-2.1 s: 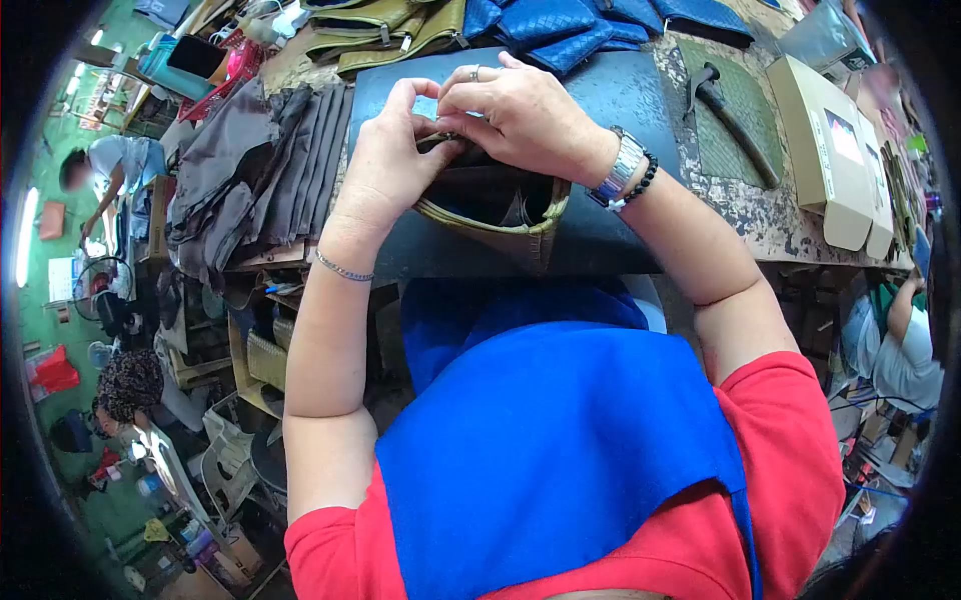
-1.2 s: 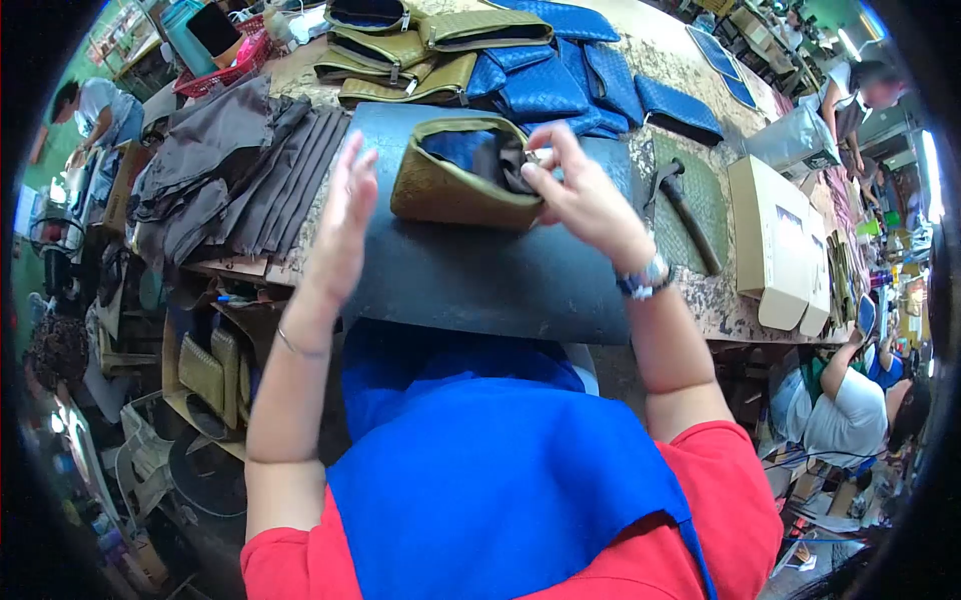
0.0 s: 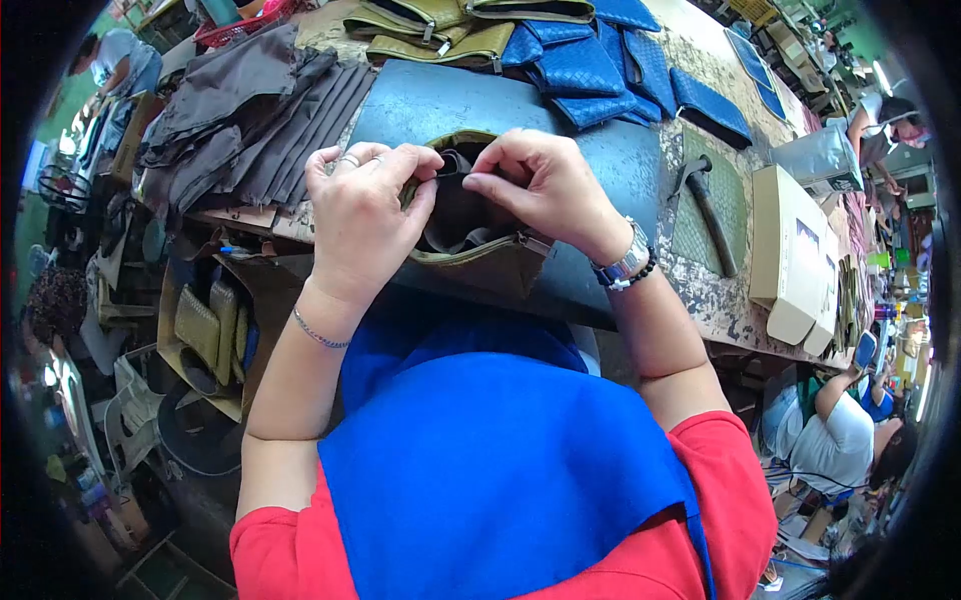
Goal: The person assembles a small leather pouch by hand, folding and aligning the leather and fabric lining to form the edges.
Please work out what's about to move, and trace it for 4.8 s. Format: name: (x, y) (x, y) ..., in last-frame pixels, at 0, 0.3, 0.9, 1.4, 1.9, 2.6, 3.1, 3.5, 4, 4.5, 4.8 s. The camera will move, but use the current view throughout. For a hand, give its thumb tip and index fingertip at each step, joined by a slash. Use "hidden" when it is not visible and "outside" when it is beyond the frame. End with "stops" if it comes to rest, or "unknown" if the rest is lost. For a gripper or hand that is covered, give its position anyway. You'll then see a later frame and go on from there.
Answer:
olive leather zip pouch with dark lining: (471, 225) (473, 222) (475, 222) (468, 225) (466, 227) (468, 229) (468, 228) (475, 227) (477, 223) (488, 220) (475, 200)
left hand: (427, 184)/(431, 166) (419, 202)/(423, 195) (432, 194)/(427, 183) (417, 187)/(411, 190) (415, 186)/(406, 194) (424, 175)/(420, 167) (434, 171)/(429, 165) (453, 168)/(446, 163) (451, 159)/(443, 162) (463, 144)/(455, 141) (472, 140)/(463, 103)
right hand: (479, 181)/(488, 171) (477, 175)/(483, 159) (482, 178)/(488, 168) (461, 177)/(467, 167) (459, 178)/(470, 173) (457, 173)/(470, 171) (480, 175)/(490, 170) (485, 169)/(495, 162) (496, 168)/(502, 163) (496, 156)/(501, 144) (531, 144)/(533, 131)

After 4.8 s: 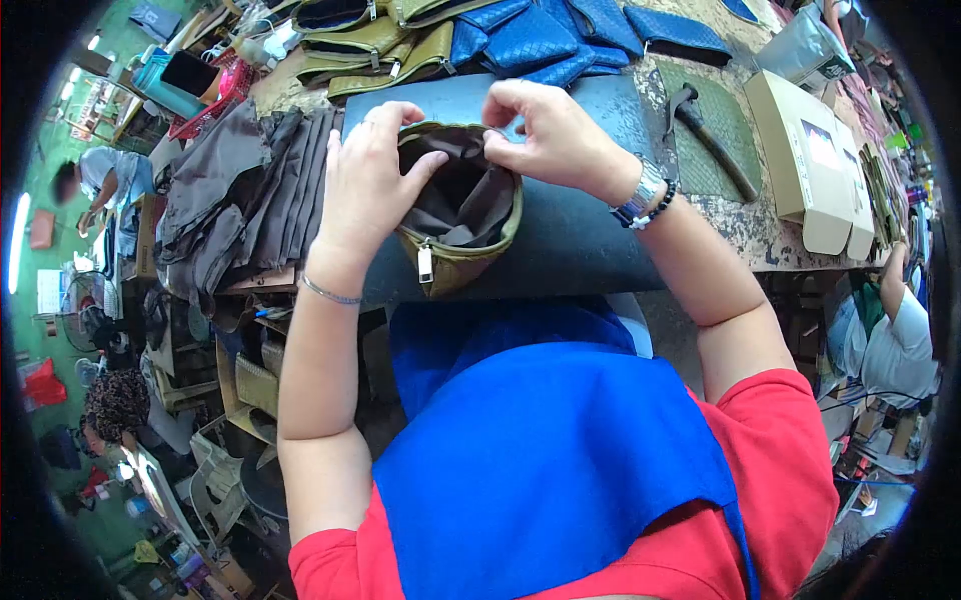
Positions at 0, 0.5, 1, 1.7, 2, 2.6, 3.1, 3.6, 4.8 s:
olive leather zip pouch with dark lining: (458, 206) (466, 210) (477, 206) (479, 203) (439, 186) (423, 223) (428, 227) (431, 232) (445, 230)
left hand: (436, 151)/(414, 120) (435, 155)/(424, 145) (434, 136)/(423, 134) (419, 155)/(424, 139) (418, 173)/(415, 155) (419, 158)/(407, 164) (416, 159)/(414, 165) (420, 164)/(413, 171) (428, 212)/(405, 200)
right hand: (491, 135)/(490, 122) (454, 137)/(449, 121) (461, 120)/(457, 108) (461, 122)/(470, 113) (467, 143)/(481, 140) (473, 153)/(483, 152) (469, 156)/(478, 157) (459, 160)/(463, 156) (447, 152)/(455, 145)

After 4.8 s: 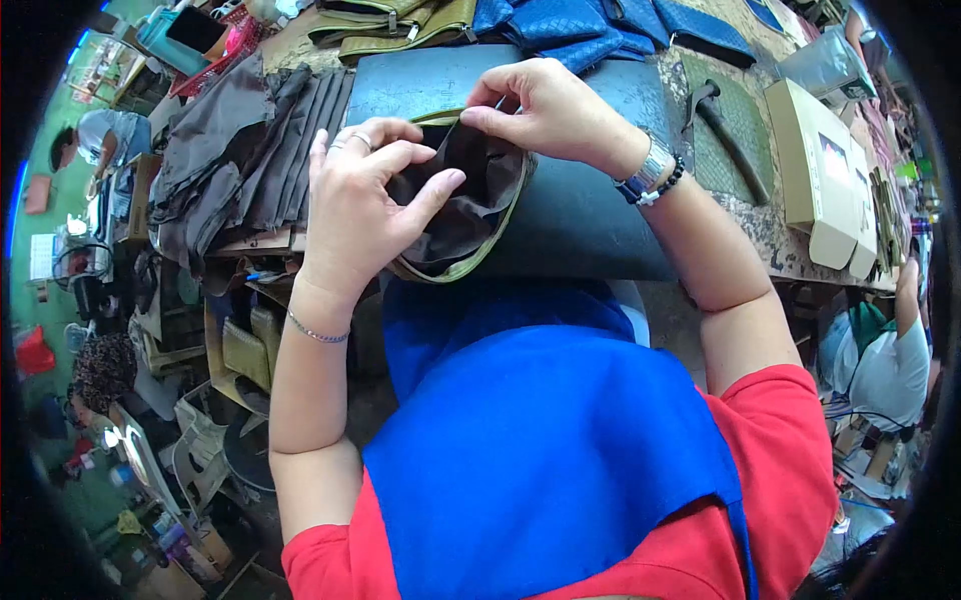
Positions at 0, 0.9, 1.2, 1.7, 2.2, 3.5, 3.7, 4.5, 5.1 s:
left hand: (442, 177)/(418, 162) (395, 135)/(395, 117) (396, 150)/(390, 124) (412, 129)/(415, 118) (437, 143)/(426, 137) (404, 142)/(406, 144) (387, 136)/(405, 137) (395, 150)/(404, 138) (394, 142)/(399, 127)
right hand: (467, 116)/(475, 110) (421, 129)/(436, 119) (430, 138)/(435, 126) (476, 135)/(468, 110) (468, 117)/(466, 105) (464, 116)/(469, 112) (465, 118)/(471, 115) stops

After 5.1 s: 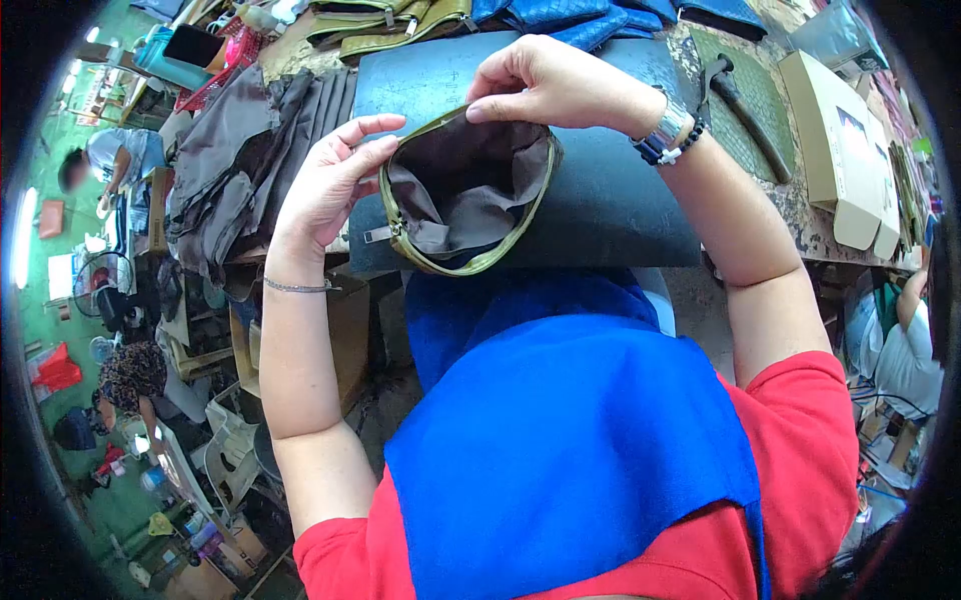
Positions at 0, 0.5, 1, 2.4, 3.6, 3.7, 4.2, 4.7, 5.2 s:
olive leather zip pouch with dark lining: (468, 187) (472, 190) (477, 190) (484, 201) (486, 201) (487, 199) (480, 148) (474, 145) (472, 233)
left hand: (397, 142)/(402, 125) (418, 137)/(412, 124) (426, 137)/(411, 115) (436, 137)/(433, 136) (434, 136)/(426, 140) (440, 135)/(424, 141) (438, 145)/(432, 128) (470, 108)/(455, 101) (391, 244)/(398, 217)
right hand: (471, 117)/(474, 112) (472, 118)/(479, 112) (471, 120)/(481, 115) (473, 125)/(474, 120) (476, 115)/(477, 118) (479, 116)/(478, 116) (495, 109)/(496, 106) (507, 104)/(504, 99) (520, 176)/(518, 168)

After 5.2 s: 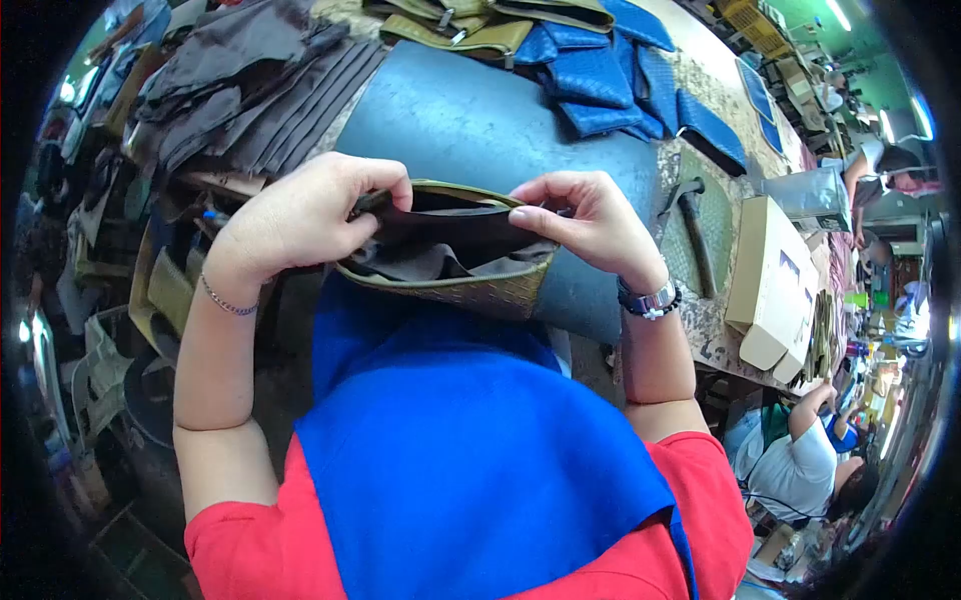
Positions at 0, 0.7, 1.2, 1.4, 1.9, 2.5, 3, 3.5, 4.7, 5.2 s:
olive leather zip pouch with dark lining: (451, 249) (450, 251) (467, 264) (472, 262) (472, 281) (479, 288) (476, 293) stops
left hand: (371, 228)/(389, 206) (417, 179)/(428, 163) (440, 200)/(443, 183) (436, 205)/(446, 198) (428, 227)/(438, 226) (450, 244)/(436, 243) (451, 229)/(443, 220) (456, 225)/(460, 216) (498, 236)/(491, 208) (490, 228)/(483, 199)
right hand: (514, 217)/(510, 209) (514, 218)/(511, 199) (520, 223)/(510, 202) (520, 218)/(509, 197) (520, 226)/(509, 212) (523, 231)/(514, 219) (522, 236)/(515, 227) (503, 244)/(493, 230) (523, 250)/(514, 233) (518, 247)/(500, 230)

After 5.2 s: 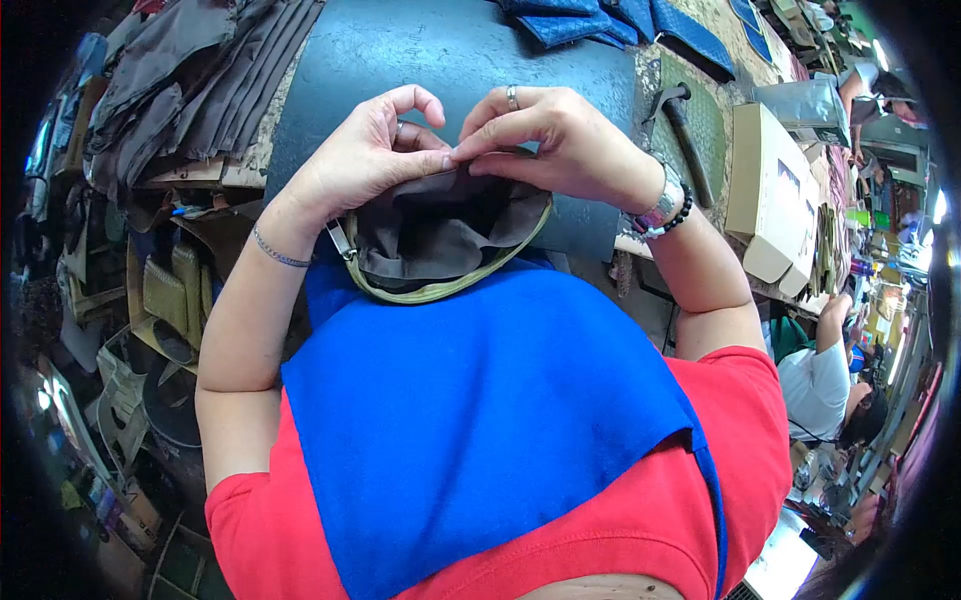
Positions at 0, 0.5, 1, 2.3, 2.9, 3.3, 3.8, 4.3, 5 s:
left hand: (451, 156)/(440, 127) (453, 163)/(440, 134) (455, 159)/(440, 130) (453, 165)/(441, 138) (452, 170)/(437, 142) (454, 170)/(435, 142) (458, 176)/(437, 145) (455, 178)/(435, 146) (439, 185)/(428, 150)
right hand: (483, 172)/(459, 157) (483, 176)/(469, 158) (476, 177)/(474, 167) (473, 181)/(482, 164) (505, 183)/(474, 143) (488, 179)/(487, 170) (482, 182)/(486, 171) (477, 182)/(485, 175) (463, 185)/(476, 177)

